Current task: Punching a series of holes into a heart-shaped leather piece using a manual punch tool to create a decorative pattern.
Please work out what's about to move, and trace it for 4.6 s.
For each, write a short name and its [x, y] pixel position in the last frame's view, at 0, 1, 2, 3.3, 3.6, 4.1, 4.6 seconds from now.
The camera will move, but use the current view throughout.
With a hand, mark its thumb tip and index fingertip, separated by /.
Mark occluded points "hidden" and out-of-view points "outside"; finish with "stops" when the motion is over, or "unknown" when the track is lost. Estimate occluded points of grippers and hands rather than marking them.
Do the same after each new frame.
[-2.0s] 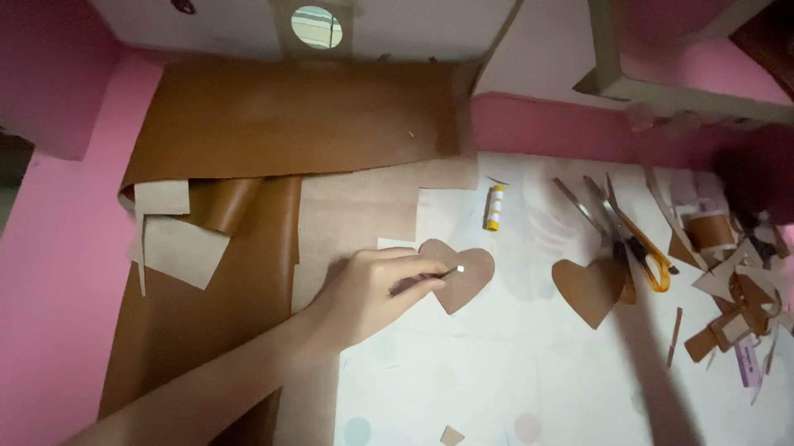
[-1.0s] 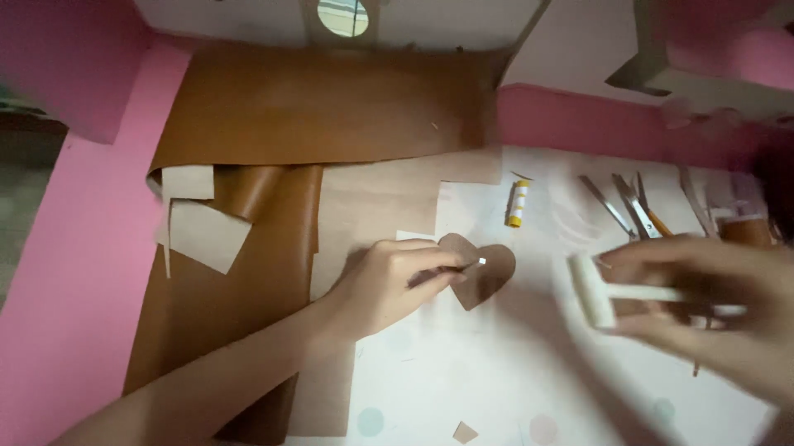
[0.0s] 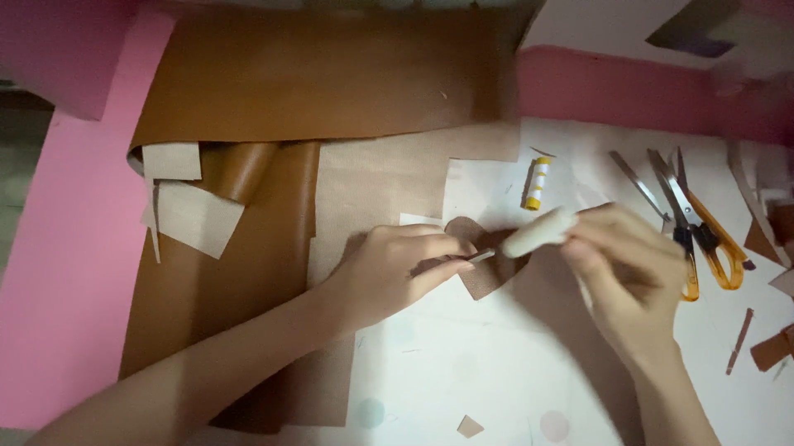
small white mallet: [543, 232] [504, 237] [565, 204] [548, 249] [552, 239] [497, 248] [497, 249]
metal leather punch: [480, 256] [465, 239] [478, 256] [484, 265] [482, 261] [464, 236] [472, 253]
right hand: [570, 238]/[551, 234] [478, 281]/[531, 266] [570, 235]/[549, 228] [578, 259]/[557, 244] [550, 262]/[539, 242] [484, 295]/[491, 283] [483, 296]/[490, 278]

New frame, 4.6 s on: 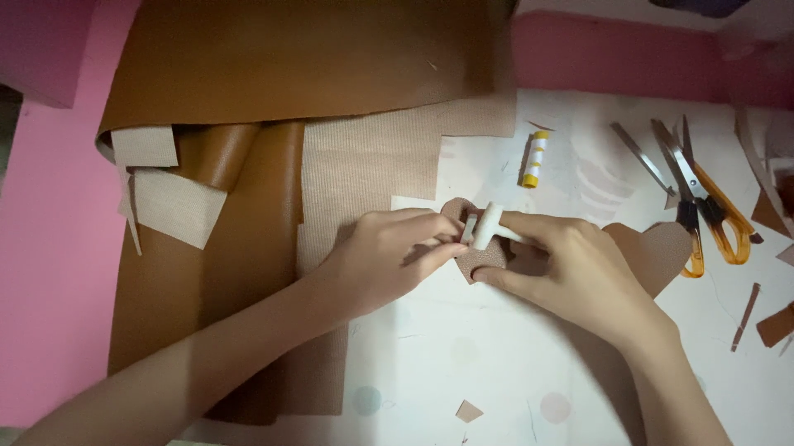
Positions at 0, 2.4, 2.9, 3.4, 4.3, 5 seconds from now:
small white mallet: [494, 228] hidden hidden [539, 230] [527, 236] [513, 196]
metal leather punch: [468, 233] [481, 249] [485, 247] [483, 247] [478, 255] [479, 247]
left hand: [461, 247]/[452, 245] [463, 259]/[475, 250] [462, 259]/[474, 244] stops

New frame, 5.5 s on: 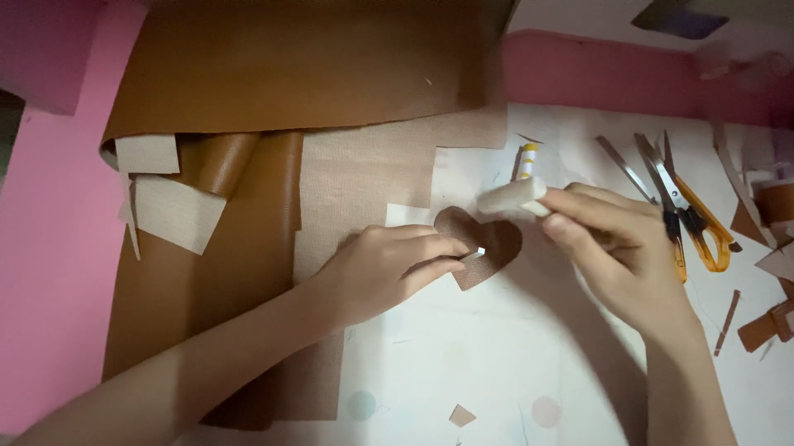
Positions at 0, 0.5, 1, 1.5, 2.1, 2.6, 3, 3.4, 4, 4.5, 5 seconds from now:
small white mallet: [516, 198] [555, 250] [523, 239] [513, 254] [494, 250] [502, 249] [500, 251] [497, 255] [504, 191] [472, 203] [474, 199]
metal leather punch: [471, 254] [473, 257] [472, 260] [471, 259] [467, 260] [469, 258] [468, 258] [468, 259] [463, 246] [449, 224] [466, 249]
left hand: [451, 264]/[463, 249] [450, 261]/[464, 251] [453, 264]/[468, 252] [458, 260]/[459, 256] [458, 259]/[457, 258] [455, 259]/[462, 255] [454, 258]/[462, 256] [453, 258]/[458, 253] [452, 260]/[446, 255] [449, 244]/[441, 245] [453, 263]/[459, 251]
right hand: [554, 217]/[535, 214] [563, 201]/[579, 262] [546, 196]/[568, 256] [524, 212]/[525, 251] [525, 210]/[531, 254] [529, 205]/[538, 249] [530, 208]/[534, 250] [527, 207]/[531, 253] [493, 254]/[526, 240] [473, 281]/[507, 253] [466, 278]/[506, 255]

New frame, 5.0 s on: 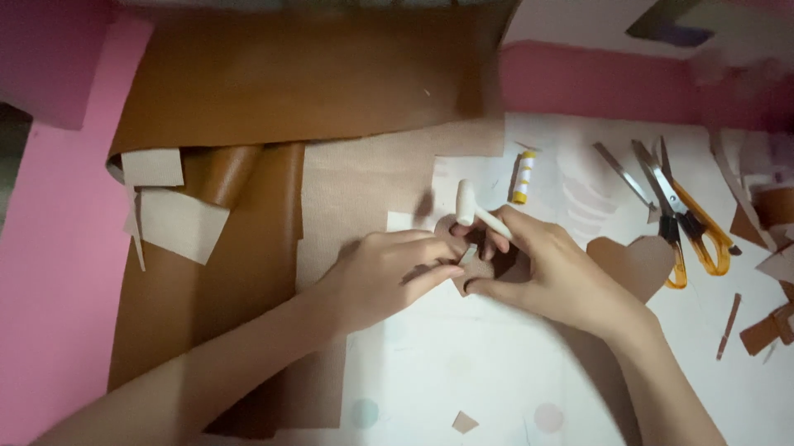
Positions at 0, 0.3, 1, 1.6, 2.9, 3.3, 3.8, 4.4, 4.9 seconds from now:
small white mallet: [474, 208] [534, 212] [489, 267] [508, 268] [523, 229] [478, 218] [473, 219] [517, 256] [499, 265]
metal leather punch: [466, 258] [470, 266] [465, 273] [471, 271] [471, 268] [463, 254] [467, 263] [469, 273] [470, 275]
left hand: [454, 272]/[459, 259] [451, 274]/[461, 264] [448, 278]/[462, 263] [449, 277]/[466, 265] [455, 279]/[465, 265] [452, 270]/[449, 264] [455, 281]/[457, 272] stops
right hand: [467, 286]/[507, 263] [584, 207]/[546, 257] [520, 242]/[522, 286] [517, 241]/[522, 287] [544, 217]/[546, 268] [467, 293]/[513, 262] [468, 292]/[508, 262] [528, 227]/[542, 288] [523, 232]/[529, 291]

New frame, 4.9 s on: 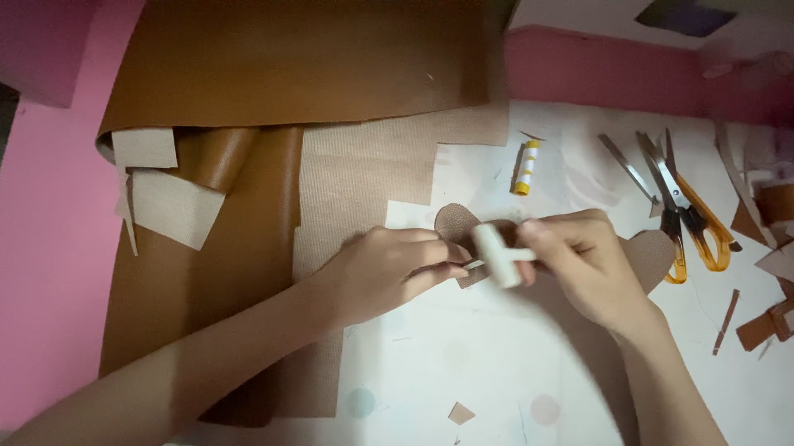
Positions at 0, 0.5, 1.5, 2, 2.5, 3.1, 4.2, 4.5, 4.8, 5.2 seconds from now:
small white mallet: [502, 255] [501, 257] [498, 256] [544, 197] [483, 212] [479, 213] [492, 256] [502, 267] [493, 264] [507, 265]
left hand: [466, 264]/[456, 267] [466, 265]/[456, 269] [465, 265]/[453, 271] [460, 269]/[462, 264] [459, 269]/[460, 260] [458, 272]/[459, 269] [462, 283]/[448, 274] [460, 281]/[467, 265] [464, 276]/[465, 270] [464, 275]/[467, 270]
right hand: [528, 222]/[532, 282] [528, 223]/[529, 283] [527, 226]/[532, 284] [549, 233]/[494, 239] [469, 281]/[514, 253] [473, 279]/[517, 254] [513, 234]/[537, 275] [512, 235]/[540, 280] [515, 233]/[523, 278] [521, 224]/[531, 273]

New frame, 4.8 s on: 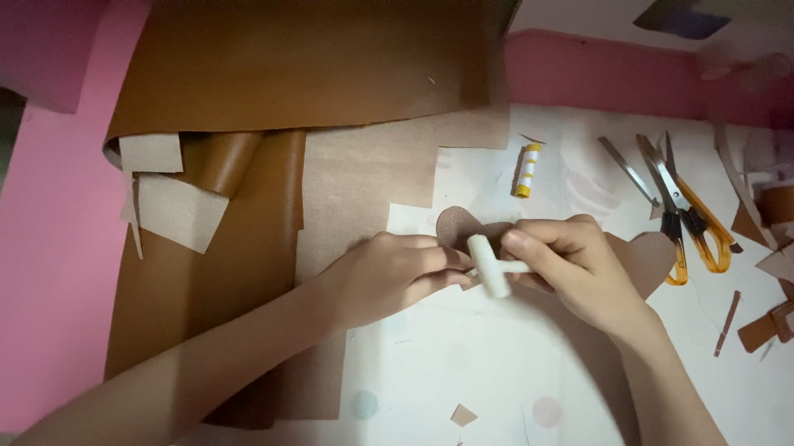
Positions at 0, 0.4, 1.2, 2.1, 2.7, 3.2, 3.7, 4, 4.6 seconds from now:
small white mallet: [494, 266] [508, 267] [498, 265] [466, 232] [465, 232] [466, 233] [489, 224] [495, 287] [499, 279]
metal leather punch: [471, 273] [475, 272] [473, 273] [475, 270] [474, 277] [474, 278] [474, 284] stops
left hand: [465, 278]/[466, 272] [465, 277]/[468, 272] [464, 277]/[465, 274] [460, 282]/[470, 267] [460, 287]/[468, 279] [460, 288]/[469, 276] [462, 292]/[469, 285] [462, 295]/[471, 282] [463, 288]/[462, 280]
right hand: [516, 236]/[524, 280] [521, 227]/[532, 275] [513, 225]/[525, 275] [475, 290]/[456, 237] [474, 289]/[457, 236] [477, 287]/[459, 235] [507, 262]/[485, 238] [517, 253]/[533, 299] [512, 240]/[520, 296]

